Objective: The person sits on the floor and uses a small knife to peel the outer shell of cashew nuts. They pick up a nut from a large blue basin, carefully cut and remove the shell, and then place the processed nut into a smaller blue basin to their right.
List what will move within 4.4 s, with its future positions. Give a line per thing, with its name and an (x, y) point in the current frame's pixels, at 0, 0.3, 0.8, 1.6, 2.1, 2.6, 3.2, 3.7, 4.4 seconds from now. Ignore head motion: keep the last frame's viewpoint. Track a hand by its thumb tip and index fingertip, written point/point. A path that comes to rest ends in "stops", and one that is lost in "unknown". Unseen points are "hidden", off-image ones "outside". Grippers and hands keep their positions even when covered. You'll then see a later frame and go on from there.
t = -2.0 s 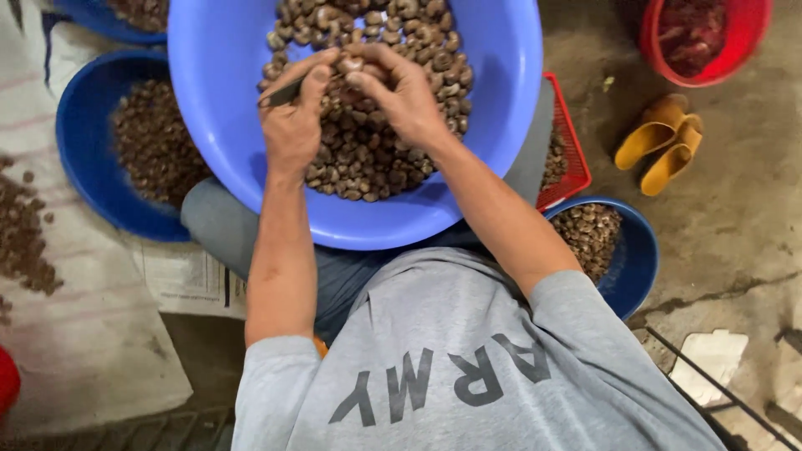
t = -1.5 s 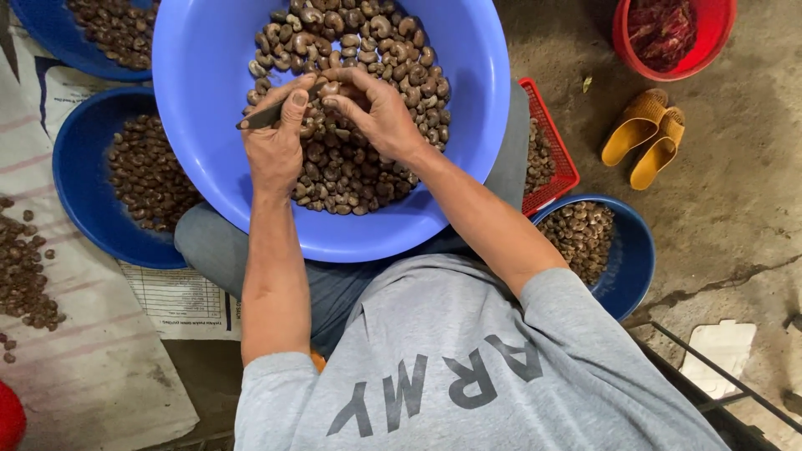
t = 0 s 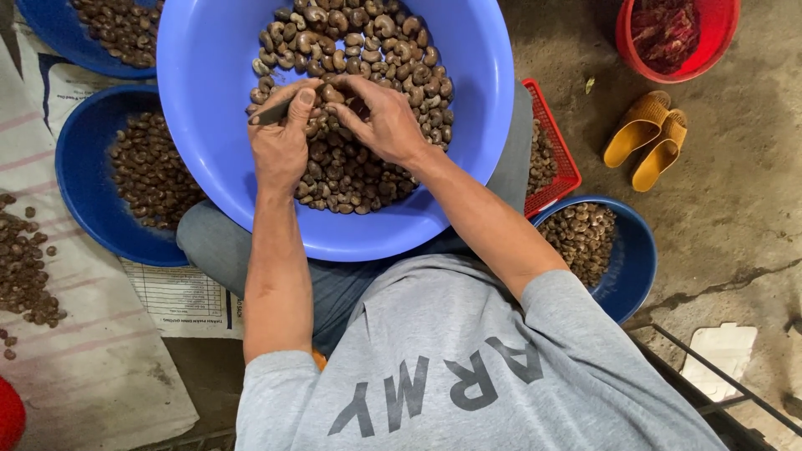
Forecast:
small dark knife: (274, 113) (273, 112) (271, 114) (273, 119) (272, 119) (267, 109) (270, 111) (278, 105) (291, 115)
brown cashew nut: (331, 93) (330, 92) (331, 90) (334, 88) (334, 90) (569, 129) hidden hidden hidden
left hand: (312, 95)/(314, 82) (309, 95)/(311, 81) (309, 96)/(313, 82) (311, 99)/(314, 85) (307, 99)/(313, 84) (295, 94)/(292, 77) (292, 93)/(306, 95) (299, 91)/(301, 77) (323, 100)/(324, 84)
right hand: (336, 111)/(335, 80) (334, 109)/(331, 78) (334, 105)/(328, 76) (341, 101)/(338, 75) (338, 106)/(335, 80) (585, 104)/(592, 102) (583, 189)/(597, 182) (382, 131)/(362, 114) (356, 98)/(346, 91)

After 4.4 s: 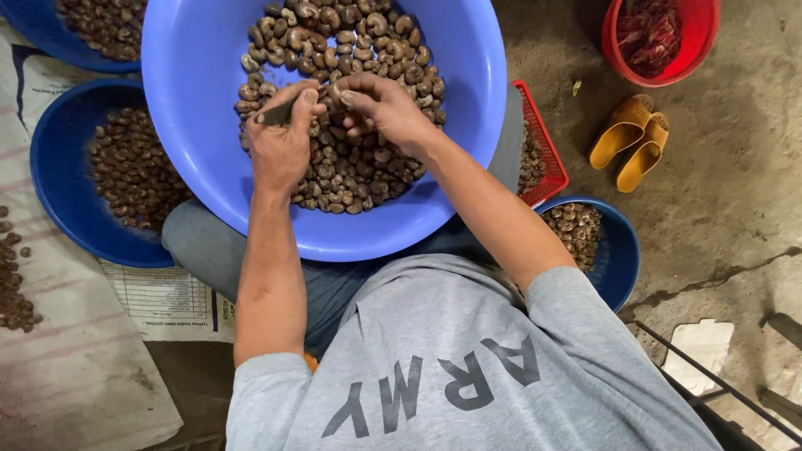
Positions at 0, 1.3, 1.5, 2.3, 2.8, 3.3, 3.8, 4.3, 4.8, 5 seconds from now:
small dark knife: (279, 113) (281, 118) (281, 119) (285, 122) (292, 124) (289, 121) (280, 118) stops
brown cashew nut: (335, 93) (339, 90) (340, 91) (347, 97) (350, 98) (348, 100) (349, 91) (341, 85) (343, 92) (343, 97)
left hand: (313, 98)/(313, 82) (320, 107)/(324, 91) (321, 105)/(325, 89) (327, 109)/(334, 94) (332, 110)/(341, 98) (327, 107)/(331, 91) stops
right hand: (346, 97)/(335, 90) (339, 108)/(336, 79) (338, 108)/(336, 81) (335, 113)/(342, 83) (335, 109)/(349, 87) (334, 112)/(350, 89) (339, 105)/(346, 81) (339, 104)/(332, 64) (343, 112)/(331, 68) (352, 117)/(332, 69)

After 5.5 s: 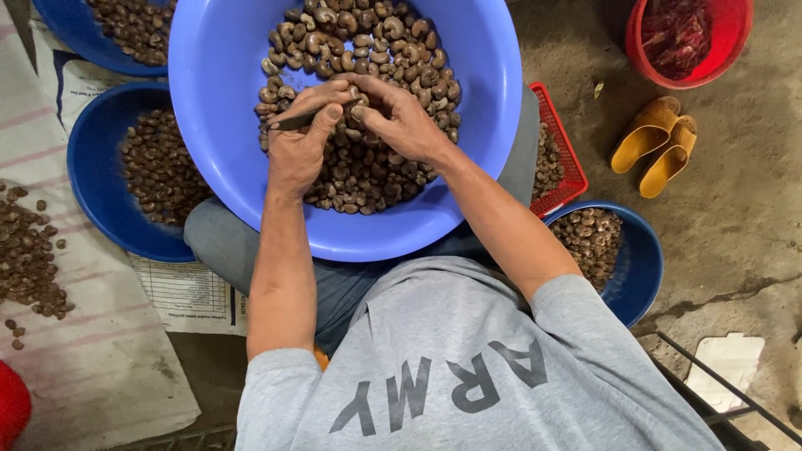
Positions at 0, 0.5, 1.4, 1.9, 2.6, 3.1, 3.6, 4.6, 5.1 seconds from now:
brown cashew nut: (356, 103) (356, 94) (350, 96) (353, 89) (355, 92) (355, 95) (368, 88) hidden hidden
left hand: (342, 111)/(350, 97) (335, 107)/(343, 95) (330, 102)/(333, 86) (329, 102)/(337, 91) (330, 105)/(334, 90) (327, 103)/(333, 90) (318, 99)/(323, 86) (300, 101)/(308, 131) (310, 99)/(311, 101)
right hand: (363, 115)/(348, 80) (354, 112)/(345, 76) (355, 113)/(353, 77) (353, 107)/(351, 73) (355, 109)/(354, 81) (355, 113)/(354, 83) (367, 105)/(368, 78) (593, 179)/(613, 175) (383, 115)/(364, 89)

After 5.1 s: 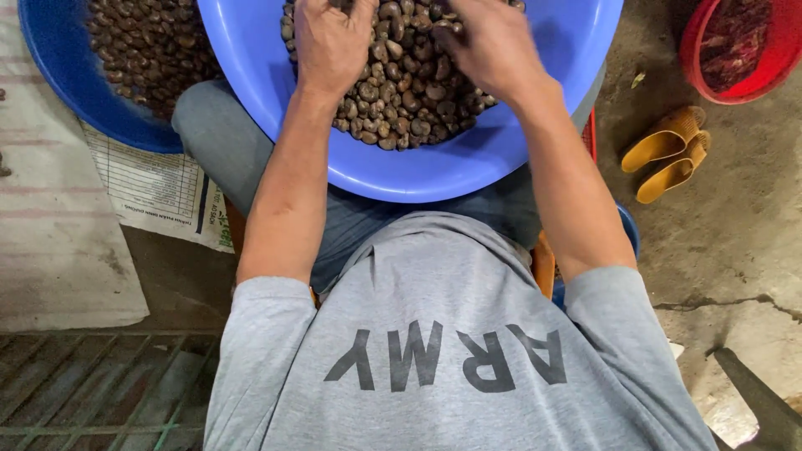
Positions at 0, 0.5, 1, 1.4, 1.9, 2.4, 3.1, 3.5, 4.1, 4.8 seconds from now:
left hand: outside outside/(370, 19) outside outside outside outside outside outside outside outside
right hand: (446, 34)/outside (426, 25)/(423, 5) (426, 2)/outside (417, 6)/outside outside (420, 5)/outside (416, 12)/outside stops

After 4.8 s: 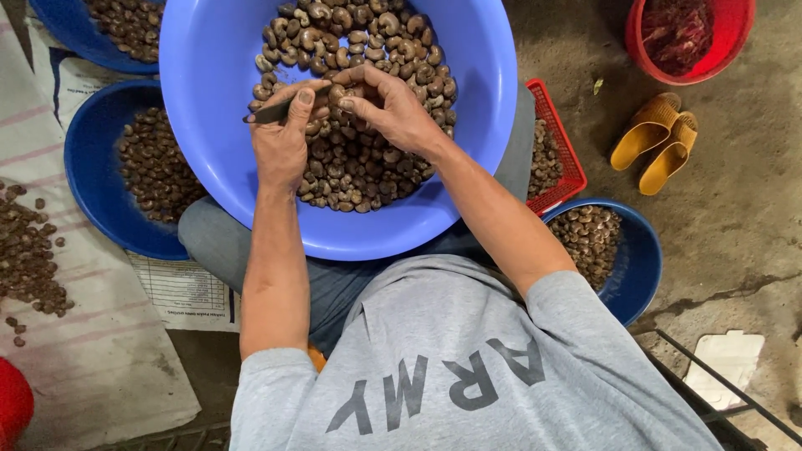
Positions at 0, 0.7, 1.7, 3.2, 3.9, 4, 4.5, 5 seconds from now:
small dark knife: (276, 111) (275, 114) (288, 117) (269, 103) (293, 107) (295, 108) (298, 109) (291, 113)
brown cashew nut: (337, 94) (340, 91) (350, 94) (592, 151) hidden hidden hidden hidden
left hand: (311, 94)/(317, 83) (313, 97)/(317, 84) (324, 104)/(332, 92) (291, 88)/(304, 85) (309, 88)/(317, 79) (310, 87)/(317, 79) (314, 90)/(319, 83) (319, 94)/(332, 82)
right hand: (348, 107)/(338, 80) (347, 101)/(337, 80) (353, 104)/(336, 66) (599, 146)/(608, 132) (380, 111)/(379, 108) (382, 113)/(382, 107) (398, 120)/(396, 108) (354, 97)/(348, 91)

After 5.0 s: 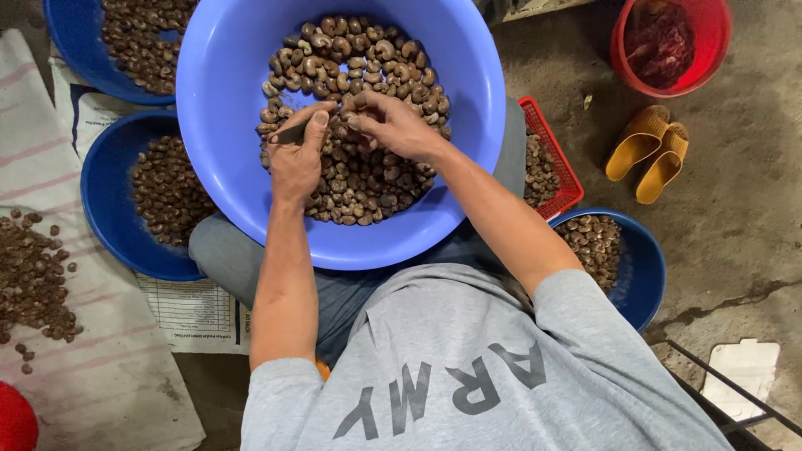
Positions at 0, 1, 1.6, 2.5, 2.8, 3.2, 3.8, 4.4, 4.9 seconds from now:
left hand: (319, 114)/(330, 103) (327, 120)/(337, 113) (334, 121)/(340, 113) (323, 119)/(328, 112) (327, 120)/(334, 109) (323, 120)/(332, 108) stops
right hand: (352, 117)/(346, 111) (348, 129)/(343, 101) (349, 131)/(345, 102) (352, 130)/(343, 101) (351, 130)/(341, 100) (349, 129)/(343, 100) (345, 128)/(340, 98) (343, 135)/(338, 92) (344, 130)/(340, 99)

